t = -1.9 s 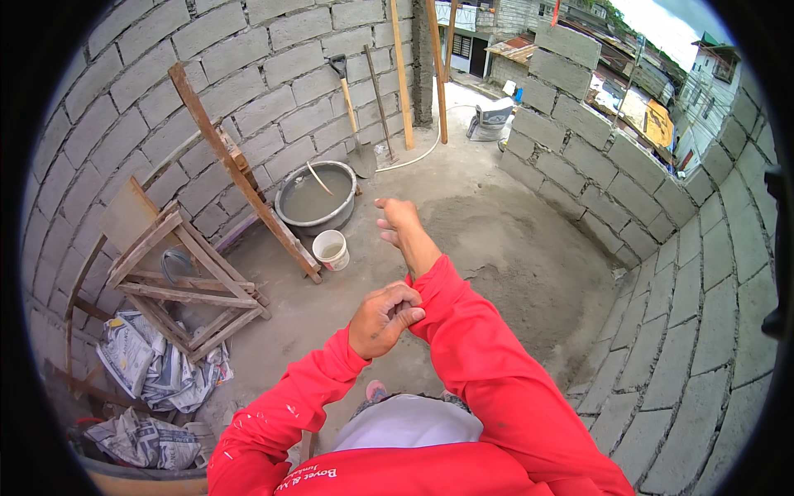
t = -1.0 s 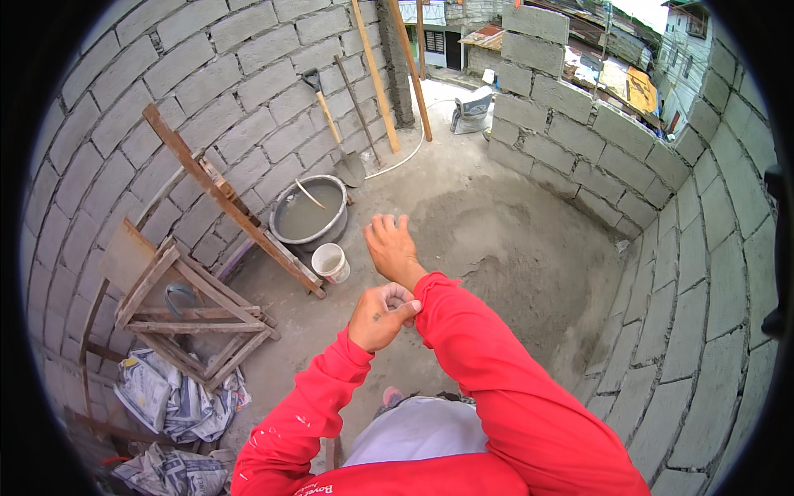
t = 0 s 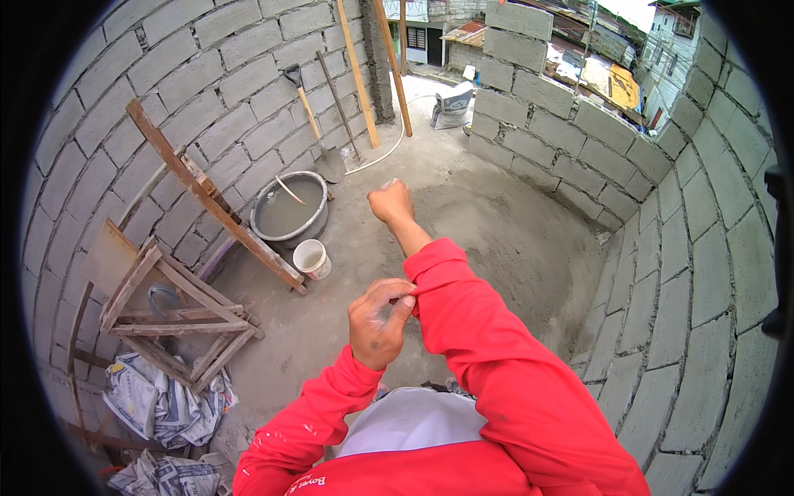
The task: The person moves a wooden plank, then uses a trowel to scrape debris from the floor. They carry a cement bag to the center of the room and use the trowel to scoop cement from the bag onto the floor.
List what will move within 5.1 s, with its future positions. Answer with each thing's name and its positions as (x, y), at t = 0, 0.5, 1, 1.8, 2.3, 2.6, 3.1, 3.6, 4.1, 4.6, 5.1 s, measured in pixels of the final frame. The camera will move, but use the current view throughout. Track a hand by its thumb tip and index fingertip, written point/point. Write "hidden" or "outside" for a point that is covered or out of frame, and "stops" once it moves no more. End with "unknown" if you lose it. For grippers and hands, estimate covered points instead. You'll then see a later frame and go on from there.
left hand: (406, 300)/(405, 287) (439, 328)/(438, 320) (450, 304)/(452, 293) (471, 334)/(468, 322) (303, 219)/(314, 230) (289, 222)/(301, 232) (297, 219)/(300, 228) (357, 465)/(379, 440) (307, 370)/(301, 342) (415, 380)/(417, 374) (299, 426)/(327, 422)
right hand: (372, 193)/(385, 190) (402, 150)/(433, 139) (398, 225)/(397, 211) (425, 193)/(432, 194) (314, 294)/(317, 267) (323, 294)/(319, 276) (328, 296)/(328, 288) (421, 415)/(424, 404) (362, 327)/(373, 352) (445, 344)/(436, 345) (335, 412)/(343, 387)

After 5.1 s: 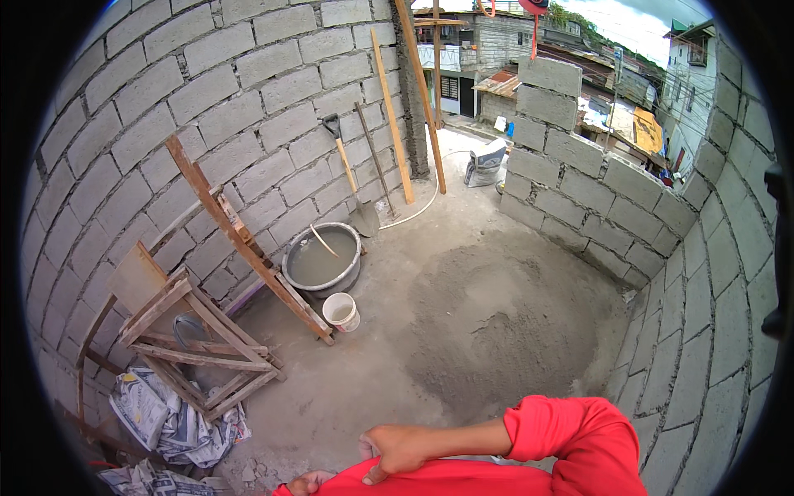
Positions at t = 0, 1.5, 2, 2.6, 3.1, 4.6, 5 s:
left hand: (328, 486)/(353, 483) (342, 491)/(346, 488) (381, 462)/(376, 465) (412, 433)/(413, 437) (456, 428)/(455, 434) (317, 367)/(332, 370) (260, 391)/(276, 394)
right hand: (368, 481)/(375, 459) (473, 455)/(473, 451) (524, 446)/(534, 444) (502, 468)/(507, 472) outside (349, 441)/(350, 426) (291, 453)/(293, 447)

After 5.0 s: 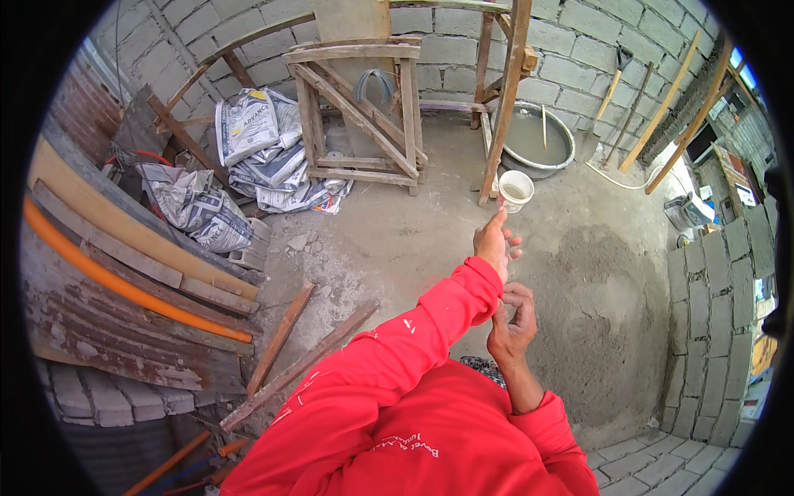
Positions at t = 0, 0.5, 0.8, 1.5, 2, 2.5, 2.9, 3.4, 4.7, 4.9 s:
left hand: (499, 206)/(498, 221) (495, 182)/(482, 198) (523, 194)/(493, 175) (537, 162)/(510, 137) (558, 204)/(569, 181) (535, 299)/(547, 290) (547, 257)/(537, 248) (437, 270)/(420, 276) (272, 434)/(282, 436) (226, 433)/(242, 441)
right hand: (493, 300)/(503, 297) (476, 306)/(480, 307) (489, 295)/(498, 295) (506, 306)/(511, 309) (533, 291)/(540, 290) (515, 319)/(517, 311) (548, 339)/(550, 323) (492, 394)/(489, 389) (446, 258)/(446, 262) (410, 289)/(413, 292)

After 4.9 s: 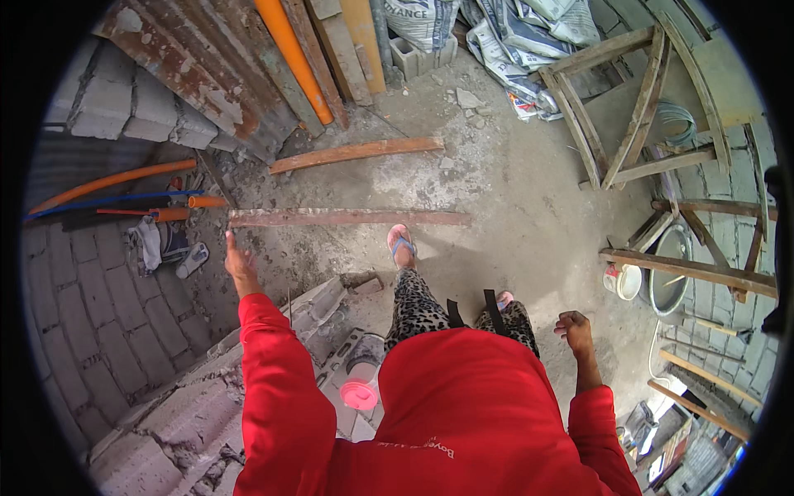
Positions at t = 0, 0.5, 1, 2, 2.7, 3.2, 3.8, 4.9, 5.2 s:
long dark reddish-brown wooden plank: (347, 217) (351, 221) (418, 217) (607, 234) (604, 229) (612, 194) (536, 204) (561, 226) (499, 149)
left hand: (229, 233)/(238, 246) (219, 218)/(228, 219) (347, 199)/(348, 177) (681, 261)/(698, 229) (650, 252)/(653, 228) (557, 271)/(539, 262) (549, 298)/(534, 292) (626, 217)/(607, 211) (534, 132)/(498, 134)
right hand: (566, 318)/(561, 319) (546, 311)/(544, 313) (567, 289)/(564, 290) (696, 250)/(697, 240) (678, 250)/(676, 252) (604, 253)/(603, 251) (563, 214)/(560, 197) (594, 220)/(590, 195) (618, 203)/(618, 193)

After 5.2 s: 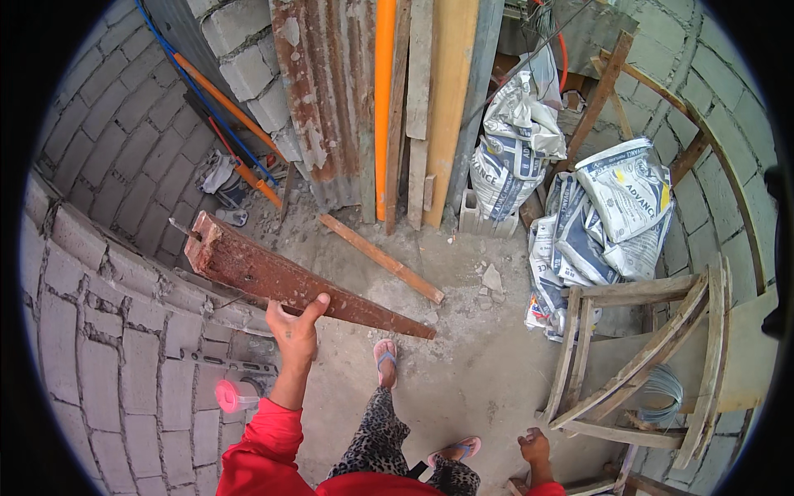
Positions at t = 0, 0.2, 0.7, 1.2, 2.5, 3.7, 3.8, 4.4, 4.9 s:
long dark reddish-brown wooden plank: (310, 293) (290, 217) (308, 159) (315, 166) (313, 143) stops
shorter orange-brown wooden plank: (381, 258) (381, 258) (381, 258) (381, 267) (344, 214) (338, 159) stops
left hand: (323, 295)/(306, 281) (306, 199)/(293, 192) (318, 130)/(307, 126) (313, 96)/(315, 89) (324, 206)/(336, 183) (291, 248)/(302, 248) (281, 258)/(291, 260) (373, 196)/(377, 196) (394, 241)/(407, 243)
right hand: (518, 443)/(529, 435) (499, 471)/(510, 472) (427, 352)/(432, 356) (427, 296)/(437, 290) (335, 189)/(349, 216) (328, 306)/(335, 316) (323, 289)/(329, 299) (353, 398)/(349, 400) (393, 318)/(389, 322)

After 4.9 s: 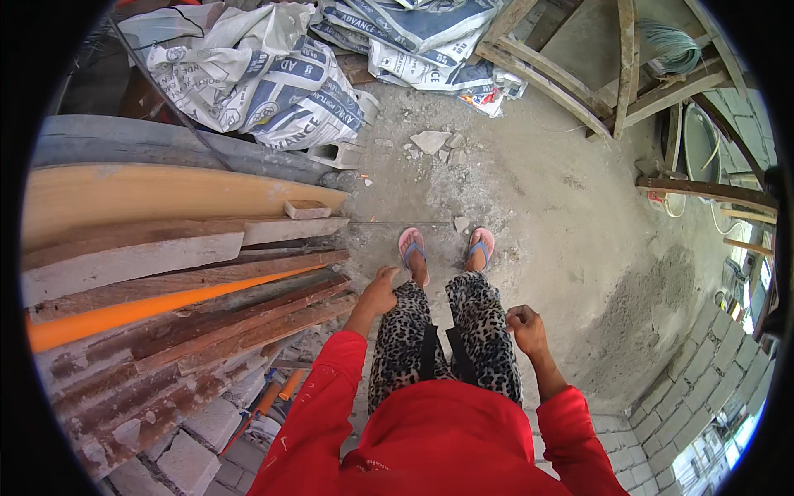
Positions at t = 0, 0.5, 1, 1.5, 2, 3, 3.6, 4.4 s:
thin metal rod: (397, 223) (400, 226) (403, 247) (308, 255) (281, 239) hidden hidden hidden
left hand: (393, 289)/(394, 269) (430, 239)/(430, 226) (421, 261)/(426, 253) (305, 259)/(303, 258) (293, 248)/(286, 257) (504, 268)/(501, 247) (641, 208)/(636, 200) (670, 246)/(664, 240)
right hand: (509, 317)/(509, 318) (444, 296)/(446, 294) (451, 299)/(453, 302) (469, 287)/(472, 287) (464, 294)/(467, 295) (557, 384)/(552, 382) (546, 393)/(535, 390) (586, 403)/(582, 400)

